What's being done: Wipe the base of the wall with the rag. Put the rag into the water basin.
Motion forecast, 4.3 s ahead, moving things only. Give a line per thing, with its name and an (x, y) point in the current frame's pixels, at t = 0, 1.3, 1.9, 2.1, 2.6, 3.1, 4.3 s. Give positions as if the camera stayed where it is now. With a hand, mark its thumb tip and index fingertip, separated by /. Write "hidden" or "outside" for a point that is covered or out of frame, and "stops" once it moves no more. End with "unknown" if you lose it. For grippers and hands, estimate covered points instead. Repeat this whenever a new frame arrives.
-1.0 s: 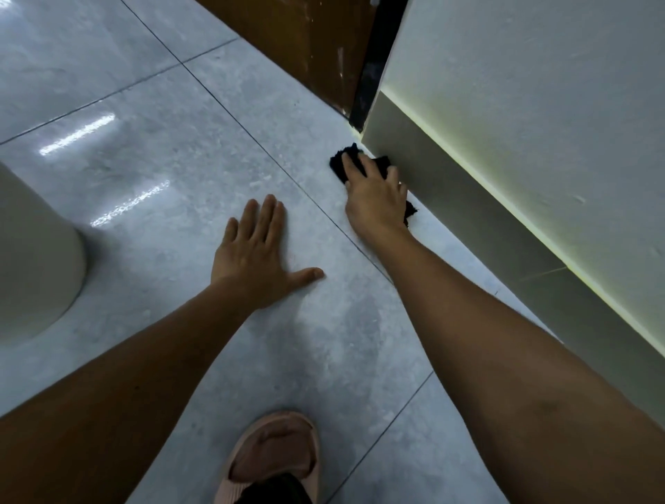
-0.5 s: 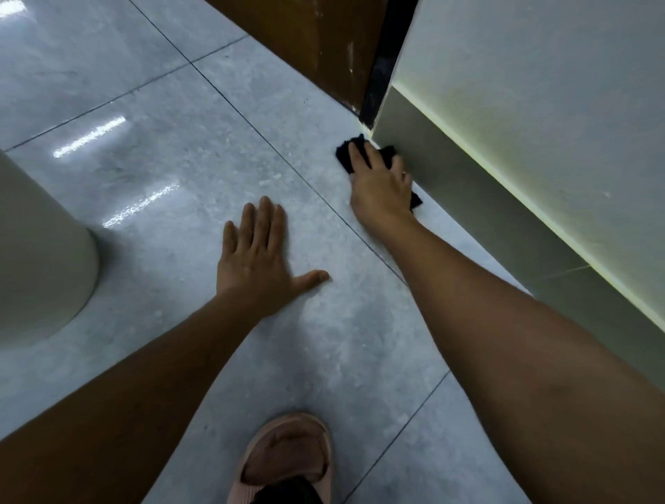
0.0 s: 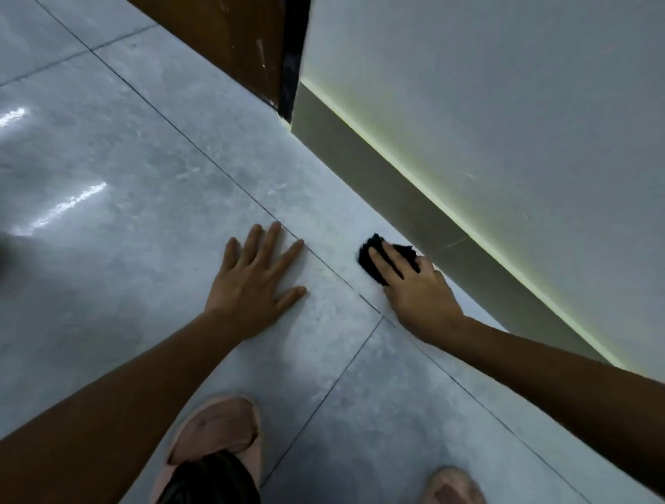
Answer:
black rag: (389, 261) (619, 472) (558, 409) (641, 484) (616, 455) outside hidden
left hand: (305, 285)/(297, 232) (416, 355)/(414, 303) (495, 422)/(485, 365) (509, 422)/(505, 367) (505, 423)/(502, 366) (513, 427)/(515, 367) unknown
right hand: (388, 289)/(375, 248) (598, 475)/(621, 450) (543, 431)/(559, 389) (623, 485)/(647, 462) (607, 460)/(617, 428) outside unknown

